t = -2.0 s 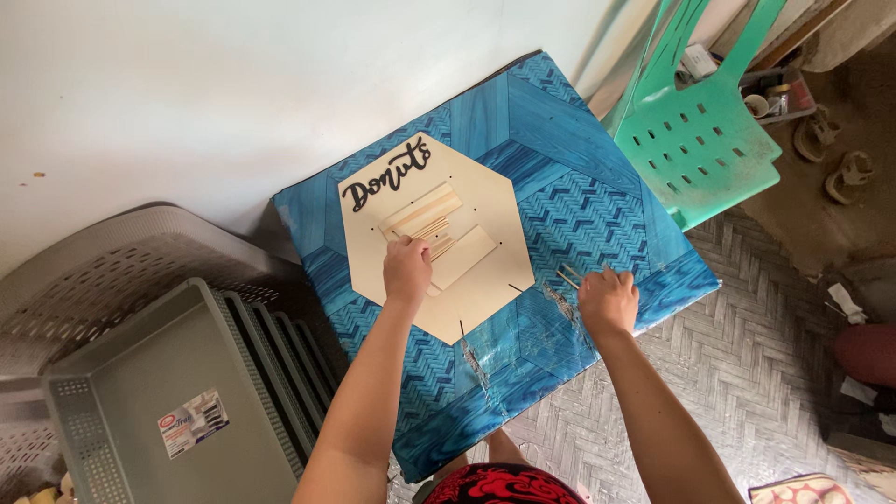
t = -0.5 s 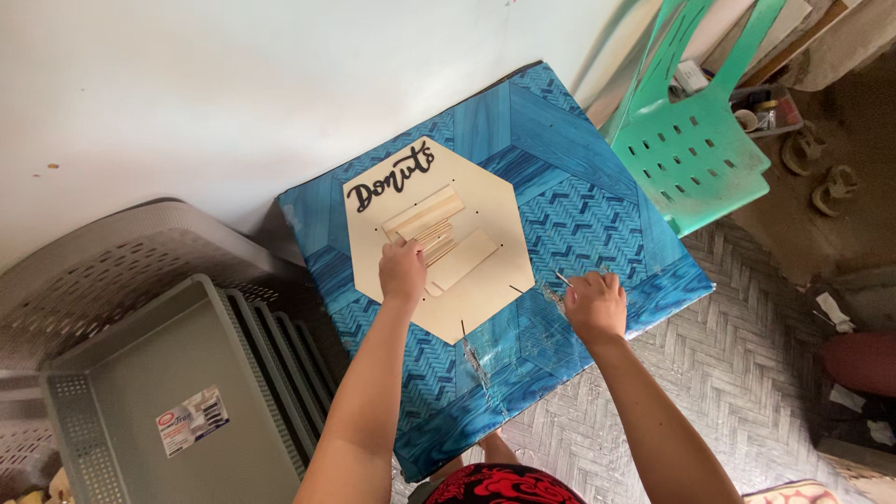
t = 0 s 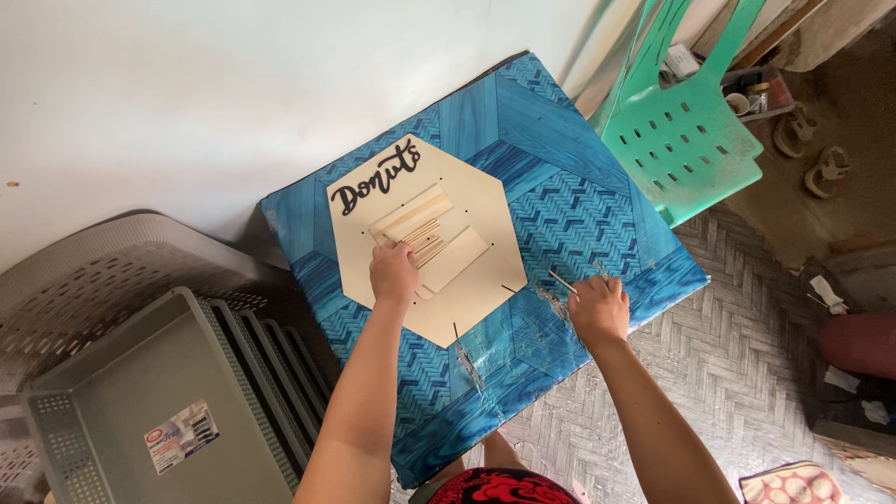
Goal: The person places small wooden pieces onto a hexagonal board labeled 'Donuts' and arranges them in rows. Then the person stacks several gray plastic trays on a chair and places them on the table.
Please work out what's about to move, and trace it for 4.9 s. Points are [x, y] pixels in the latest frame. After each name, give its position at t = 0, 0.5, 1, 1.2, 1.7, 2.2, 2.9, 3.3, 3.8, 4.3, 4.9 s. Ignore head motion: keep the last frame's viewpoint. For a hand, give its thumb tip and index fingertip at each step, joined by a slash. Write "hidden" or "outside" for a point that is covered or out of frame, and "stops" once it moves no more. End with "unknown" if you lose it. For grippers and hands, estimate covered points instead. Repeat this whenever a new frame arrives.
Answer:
thin wooden dowel: [563, 283] [549, 277] [480, 274] [471, 275] [437, 254] [424, 255] hidden hidden hidden hidden hidden
left hand: [410, 254]/[409, 254] [416, 255]/[417, 257] [465, 275]/[465, 266] [464, 281]/[465, 274] [428, 264]/[427, 263] [406, 253]/[406, 252] [452, 295]/[441, 274] [442, 284]/[440, 274] [436, 278]/[433, 268] [414, 277]/[403, 263] [447, 305]/[435, 274]
right hand: [571, 296]/[576, 291] [558, 285]/[565, 284] [498, 279]/[501, 277] [485, 280]/[488, 277] [491, 278]/[492, 272] [508, 279]/[511, 274] [498, 276]/[501, 272] [499, 273]/[501, 271] [501, 273]/[503, 270] [509, 269]/[510, 260] [510, 278]/[511, 260]

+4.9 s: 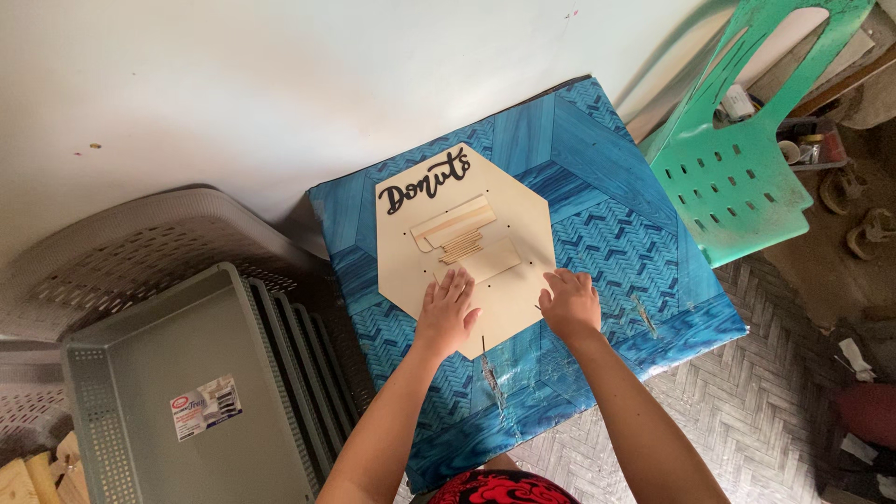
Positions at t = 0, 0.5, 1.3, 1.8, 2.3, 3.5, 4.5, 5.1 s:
hexagonal wooden Donuts board: [465, 249] [465, 249] [465, 249] [473, 265] [510, 258] [797, 311] outside [882, 199]
left hand: [477, 311]/[470, 279] [480, 312]/[470, 279] [387, 276]/[366, 264] [385, 277]/[385, 266] [416, 266]/[418, 255] [651, 285]/[653, 261] [779, 276]/[778, 253] [782, 231]/[774, 217]
right hand: [545, 293]/[548, 275] [544, 294]/[548, 277] [548, 282]/[562, 266] [556, 299]/[559, 281] [589, 308]/[593, 290] [829, 403]/[844, 389] outside outside/[892, 282]

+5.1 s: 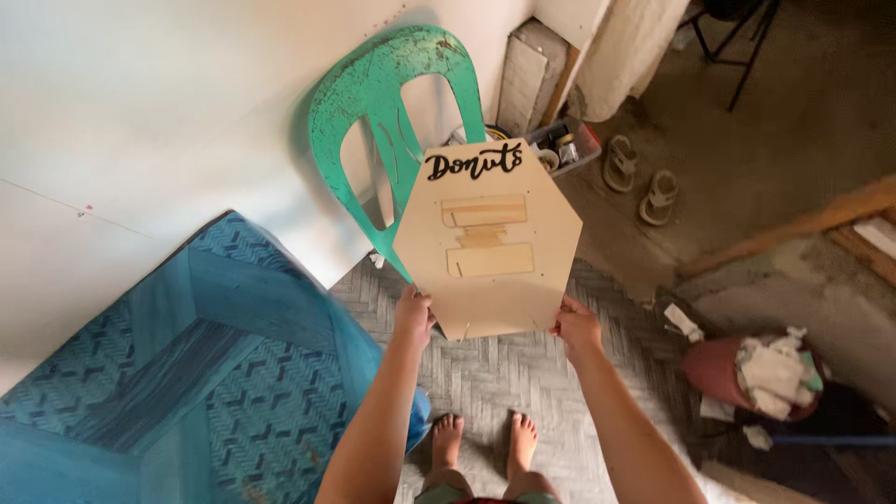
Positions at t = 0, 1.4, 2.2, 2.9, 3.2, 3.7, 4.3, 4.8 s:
hexagonal wooden Donuts board: [487, 239] [453, 251] [458, 246] [440, 260] stops
left hand: [433, 295]/[429, 280] [432, 300]/[426, 295] [424, 293]/[413, 290] [386, 330]/[359, 316] [321, 400]/[288, 387] outside outside outside
right hand: [555, 310]/[551, 298] [512, 285]/[512, 281] [513, 269]/[517, 260] [479, 294]/[481, 262] [403, 361]/[399, 328] outside outside outside

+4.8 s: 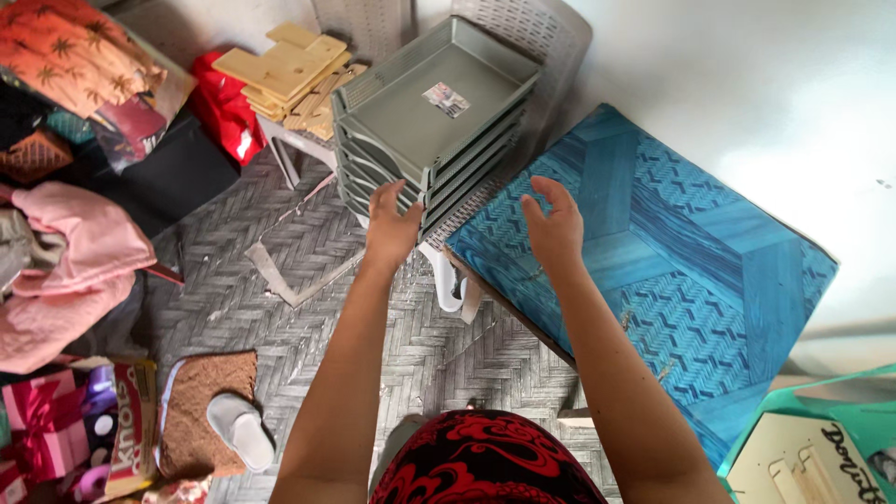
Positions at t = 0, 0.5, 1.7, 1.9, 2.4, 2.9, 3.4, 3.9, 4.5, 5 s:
stack of gray plastic trays: [434, 123] [434, 123] [434, 123] [434, 123] [434, 123] [471, 140] [475, 155] [471, 152] [495, 104] [542, 94]
left hand: [417, 205]/[401, 183] [365, 173]/[346, 153] [345, 36]/[339, 27] [356, 32]/[352, 28] [377, 53]/[378, 68] [402, 104]/[400, 114] [422, 138]/[423, 151] [423, 133]/[425, 145] [432, 76]/[442, 92] [468, 33]/[485, 50]
right hand: [526, 197]/[534, 180] [483, 162]/[491, 149] [492, 59]/[504, 60] [509, 71]/[518, 75] [527, 136]/[521, 153] [511, 178]/[499, 187] [507, 195]/[495, 197] [501, 197]/[492, 197] [514, 171]/[507, 171] [534, 201]/[533, 198]

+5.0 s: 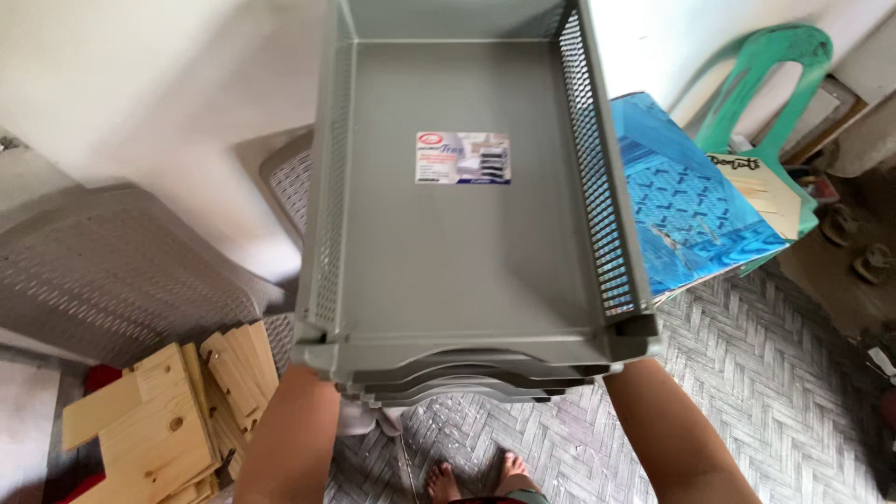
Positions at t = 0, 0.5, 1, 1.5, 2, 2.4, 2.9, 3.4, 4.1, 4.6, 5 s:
stack of gray plastic trays: [469, 196] [578, 166] [636, 135] [639, 114] [630, 122] [627, 140] [642, 124] [666, 116] [648, 125] [662, 123] [677, 125]
left hand: [350, 239]/[371, 230] [456, 187]/[474, 182] [525, 143]/[539, 140] [539, 129]/[549, 127] [542, 152]/[551, 153] [544, 165]/[551, 168] [541, 152]/[539, 146] [537, 134]/[547, 138] [541, 183]/[535, 181] [567, 184]/[551, 180] [590, 177]/[569, 151]
right hand: [574, 253]/[555, 254] [650, 246]/[630, 245] [702, 199]/[683, 198] [695, 179]/[680, 178] [694, 177]/[685, 174] [693, 179]/[686, 175] [729, 181]/[728, 169] [801, 140]/[775, 140] [730, 190]/[735, 180] [769, 163]/[791, 150] [629, 155]/[638, 154]

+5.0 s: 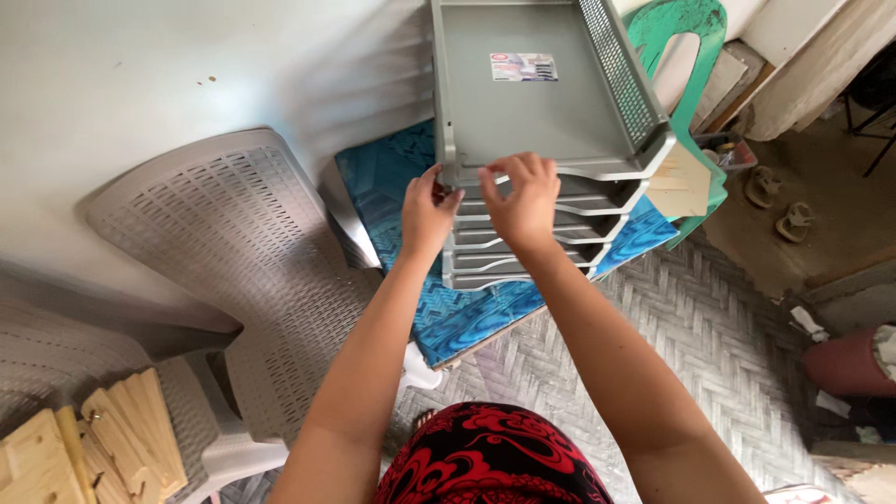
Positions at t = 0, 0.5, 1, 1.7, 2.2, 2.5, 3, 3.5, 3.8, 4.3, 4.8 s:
stack of gray plastic trays: [535, 137] [527, 138] [515, 135] [518, 129] [518, 129] [518, 128] [516, 128] [516, 123] [521, 112] [501, 111] [504, 112]
left hand: [461, 191]/[440, 164] [461, 197]/[439, 165] [461, 191]/[444, 162] [463, 198]/[446, 172] [461, 195]/[450, 187] [462, 191]/[451, 190] [465, 193]/[451, 182] [476, 190]/[459, 187] [495, 194]/[476, 191] [524, 191]/[477, 161] [527, 190]/[489, 146]
right hand: [482, 172]/[491, 171] [436, 169]/[462, 184] [438, 161]/[454, 188] [424, 151]/[465, 156] [439, 146]/[460, 144] [435, 145]/[464, 150] [440, 134]/[459, 101] [462, 128]/[469, 97] [472, 136]/[471, 101] [490, 143]/[498, 122] [491, 141]/[508, 143]

